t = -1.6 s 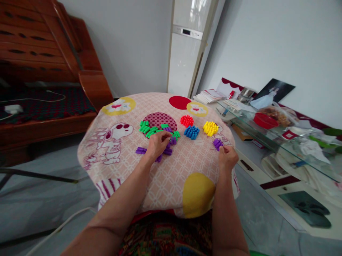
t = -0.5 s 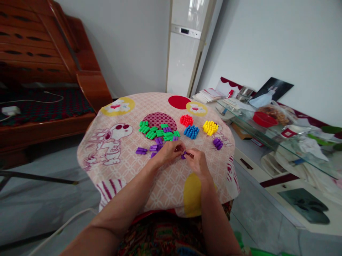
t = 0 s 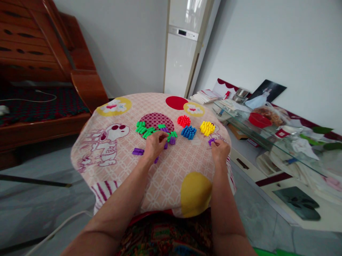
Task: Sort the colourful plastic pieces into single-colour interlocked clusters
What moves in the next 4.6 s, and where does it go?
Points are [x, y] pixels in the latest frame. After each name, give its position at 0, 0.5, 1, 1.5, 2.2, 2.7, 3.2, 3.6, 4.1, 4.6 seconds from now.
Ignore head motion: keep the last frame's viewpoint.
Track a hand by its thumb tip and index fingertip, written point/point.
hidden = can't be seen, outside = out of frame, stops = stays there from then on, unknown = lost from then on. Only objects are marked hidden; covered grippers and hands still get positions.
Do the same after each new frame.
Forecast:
purple plastic piece: hidden hidden hidden [163, 145] [180, 150] [212, 145] hidden hidden hidden hidden
purple plastic piece: hidden hidden hidden hidden hidden hidden [170, 148] [171, 149] [179, 154] [210, 142]
left hand: [166, 139]/[169, 137] [150, 136]/[153, 133] [160, 142]/[162, 140] [168, 146]/[167, 143] [177, 154]/[177, 152] [175, 151]/[177, 150] [166, 142]/[169, 141] [172, 149]/[173, 146] [179, 153]/[181, 149] [177, 149]/[180, 147]
right hand: [213, 142]/[212, 142] [208, 142]/[208, 141] [192, 149]/[190, 150] [192, 150]/[189, 151] [183, 153]/[183, 155] [213, 147]/[212, 147] [213, 148]/[212, 147] [190, 152]/[189, 155] [181, 154]/[180, 156] [210, 144]/[209, 143]

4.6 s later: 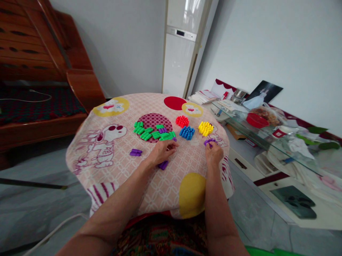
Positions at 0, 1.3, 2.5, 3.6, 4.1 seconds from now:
purple plastic piece: [162, 131] [184, 125] [204, 144] hidden hidden
left hand: [176, 150]/[179, 148] [184, 129]/[187, 127] [202, 146]/[201, 145] [198, 143]/[201, 139] [175, 142]/[177, 143]
right hand: [208, 144]/[208, 143] [197, 149]/[194, 150] [216, 149]/[211, 149] stops

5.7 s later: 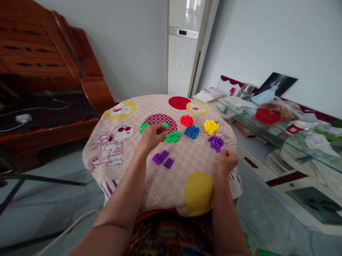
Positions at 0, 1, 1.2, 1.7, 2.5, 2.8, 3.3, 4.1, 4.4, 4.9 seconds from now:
purple plastic piece: [143, 151] [143, 151] [143, 151] [143, 151] [143, 151] [142, 151] [198, 153] [218, 145] hidden hidden
purple plastic piece: [157, 159] [189, 149] [193, 151] [192, 158] [192, 158] [192, 158] [192, 158] [192, 158] [193, 156] [196, 150]
purple plastic piece: [164, 154] [183, 143] [188, 140] [210, 139] hidden hidden hidden hidden hidden hidden
left hand: [167, 134]/[169, 132] [184, 148]/[186, 144] [191, 145]/[190, 140] [208, 144]/[209, 138] [176, 143]/[178, 138] [139, 155]/[142, 152] [196, 158]/[196, 153] [185, 149]/[188, 147] [193, 159]/[195, 153] [196, 155]/[199, 151]
right hand: [223, 148]/[221, 151] [188, 154]/[188, 146] [192, 154]/[190, 154] [220, 150]/[216, 153] [219, 151]/[215, 153] [218, 151]/[215, 152] [202, 152]/[197, 149] [217, 146]/[217, 148] [217, 147]/[217, 150] [223, 149]/[220, 153]

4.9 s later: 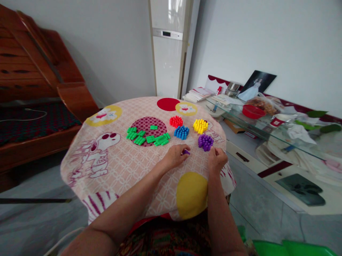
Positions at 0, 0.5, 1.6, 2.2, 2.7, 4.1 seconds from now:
purple plastic piece: hidden hidden [162, 165] [202, 144] hidden hidden
purple plastic piece: [186, 151] [198, 138] hidden hidden hidden hidden
left hand: [186, 156]/[190, 152] [197, 136]/[197, 141] [158, 169]/[160, 167] [199, 146]/[202, 146] [182, 139]/[184, 137] [142, 135]/[145, 135]
right hand: [213, 147]/[210, 151] [213, 147]/[210, 151] [214, 148]/[210, 151] [213, 148]/[211, 152] [213, 148]/[211, 151] [146, 155]/[144, 150]

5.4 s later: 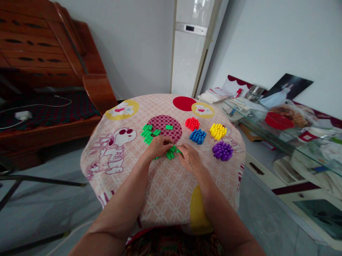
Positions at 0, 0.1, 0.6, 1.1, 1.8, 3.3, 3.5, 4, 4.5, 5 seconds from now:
green plastic piece: [178, 151] [179, 150] [204, 148] stops
green plastic piece: hidden hidden [177, 147] [186, 150] [200, 149] [199, 149] [199, 149] hidden hidden hidden
green plastic piece: hidden hidden [146, 134] [146, 134] [146, 134] [177, 143] [190, 153] [195, 152] stops
left hand: [172, 145]/[174, 147] [173, 145]/[175, 146] [175, 145]/[177, 145] [185, 154]/[188, 151] [200, 154]/[199, 150] [176, 139]/[178, 137] [190, 147]/[192, 147] [193, 158]/[197, 150] [195, 154]/[197, 148] [161, 134]/[161, 132]
right hand: [180, 153]/[174, 148] [181, 152]/[176, 148] [205, 149]/[203, 147] [204, 148]/[203, 146] [210, 146]/[205, 149] stops

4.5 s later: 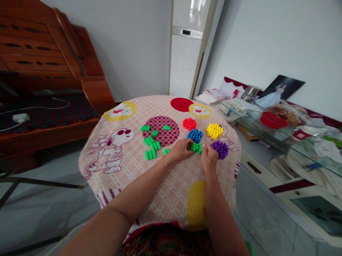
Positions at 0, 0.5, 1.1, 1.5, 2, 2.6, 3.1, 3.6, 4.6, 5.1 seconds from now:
green plastic piece: [154, 133] [158, 133] [170, 137] [197, 150] [196, 150] hidden hidden hidden hidden hidden
green plastic piece: [157, 146] [157, 146] [157, 146] [157, 146] [157, 146] [161, 144] [189, 150] [190, 150] [189, 150] hidden
green plastic piece: [146, 128] [146, 128] [146, 128] [146, 128] [146, 128] [146, 128] [146, 128] [146, 128] [169, 130] [196, 148]
left hand: [192, 153]/[194, 147] [158, 134]/[159, 132] [171, 140]/[174, 139] [199, 156]/[200, 154] [198, 152]/[198, 150] [160, 144]/[163, 142] [188, 145]/[188, 148] [188, 146]/[190, 147] [172, 131]/[170, 131] [197, 147]/[195, 147]
right hand: [204, 145]/[201, 150] [205, 145]/[201, 151] [204, 145]/[201, 151] [205, 145]/[200, 150] [205, 145]/[201, 150] [205, 146]/[201, 151] [205, 145]/[201, 151] [204, 145]/[200, 151] [205, 145]/[201, 151] [190, 151]/[196, 143]

